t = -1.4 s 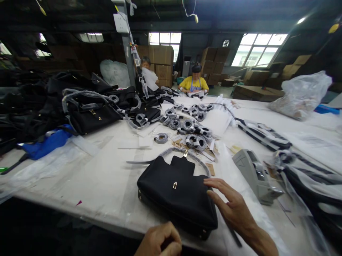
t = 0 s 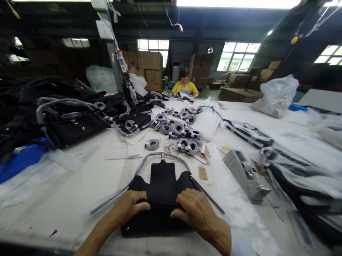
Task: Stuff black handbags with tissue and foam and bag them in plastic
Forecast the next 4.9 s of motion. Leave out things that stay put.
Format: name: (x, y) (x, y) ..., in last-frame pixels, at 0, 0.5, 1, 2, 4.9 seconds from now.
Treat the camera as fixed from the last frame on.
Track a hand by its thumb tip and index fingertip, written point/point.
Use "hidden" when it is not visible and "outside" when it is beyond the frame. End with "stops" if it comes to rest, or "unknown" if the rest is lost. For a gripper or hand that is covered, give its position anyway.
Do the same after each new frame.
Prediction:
white tissue sheet: hidden hidden hidden (211, 153) (203, 124)
left hand: (149, 203)/(144, 208) (173, 206)/(178, 205) (178, 207)/(181, 204) (179, 208)/(182, 201) unknown
right hand: (173, 213)/(180, 205) (169, 224)/(178, 216) (206, 180)/(205, 181) (211, 158)/(213, 161) (204, 125)/(209, 126)

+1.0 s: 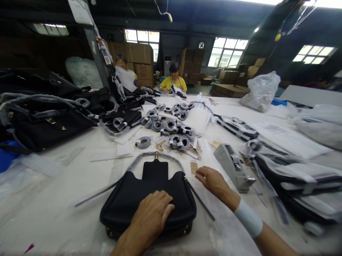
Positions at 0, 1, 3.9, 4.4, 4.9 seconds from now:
black handbag with gold clasp: (150, 199) (152, 199) hidden (143, 198) (158, 203)
white tissue sheet: hidden (202, 148) (194, 120) (165, 180) (153, 185)
right hand: (198, 175)/(197, 176) (202, 154)/(204, 157) (195, 121)/(199, 122) (192, 214)/(182, 222) unknown

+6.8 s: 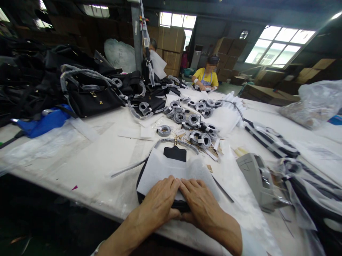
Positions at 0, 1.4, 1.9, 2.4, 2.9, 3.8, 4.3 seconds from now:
left hand: (176, 211)/(181, 188) (174, 217)/(178, 202) (174, 217)/(177, 203) (173, 216)/(179, 193) (172, 206)/(177, 201) (171, 215)/(174, 199) (162, 202)/(175, 185)
right hand: (177, 216)/(175, 185) (176, 222)/(174, 191) (176, 221)/(173, 195) (177, 221)/(177, 197) (184, 195)/(182, 198) (177, 195)/(173, 187) (189, 209)/(174, 182)

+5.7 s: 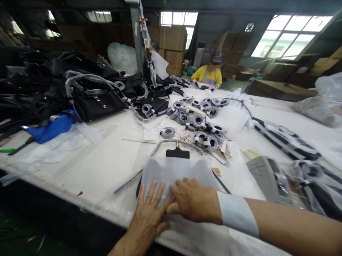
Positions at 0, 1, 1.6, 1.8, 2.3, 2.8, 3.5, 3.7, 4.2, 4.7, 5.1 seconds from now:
white tissue sheet: (175, 182) (179, 181) (179, 187) (179, 188) (179, 188) (179, 188) (179, 193) stops
left hand: (164, 219)/(173, 195) (181, 170)/(181, 173) (172, 167)/(173, 167) (173, 167)/(173, 166) (173, 164)/(170, 169) (170, 162)/(168, 164) (160, 162)/(165, 158) (159, 163)/(163, 158) (177, 169)/(175, 171) (182, 190)/(183, 194) (180, 200)/(186, 192)
right hand: (166, 209)/(171, 193) (161, 193)/(158, 178) (179, 167)/(176, 165) (179, 166)/(179, 167) (179, 164)/(184, 171) (182, 162)/(187, 167) (188, 163)/(185, 159) (191, 163)/(184, 166) (178, 174)/(185, 176) stops

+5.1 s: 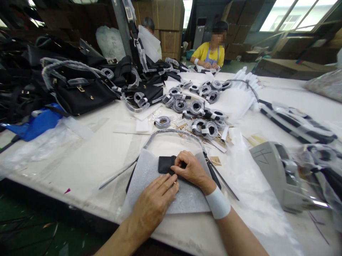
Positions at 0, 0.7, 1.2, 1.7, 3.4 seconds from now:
left hand: (173, 195)/(180, 186) (174, 206)/(181, 188) (173, 204)/(176, 193) (173, 202)/(176, 193) (158, 202)/(168, 192)
right hand: (173, 166)/(178, 168) (173, 181)/(172, 183) (173, 187)/(172, 186) (175, 182)/(175, 181) (207, 138)/(205, 134)

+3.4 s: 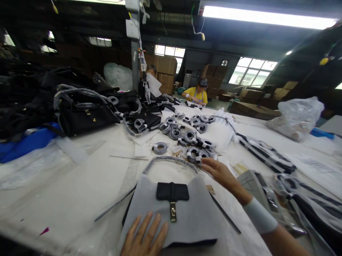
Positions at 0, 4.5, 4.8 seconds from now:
white foam strip: (142, 150) (135, 146) (144, 137)
right hand: (203, 165)/(200, 161) (145, 154)/(144, 151) (167, 146)/(160, 141)

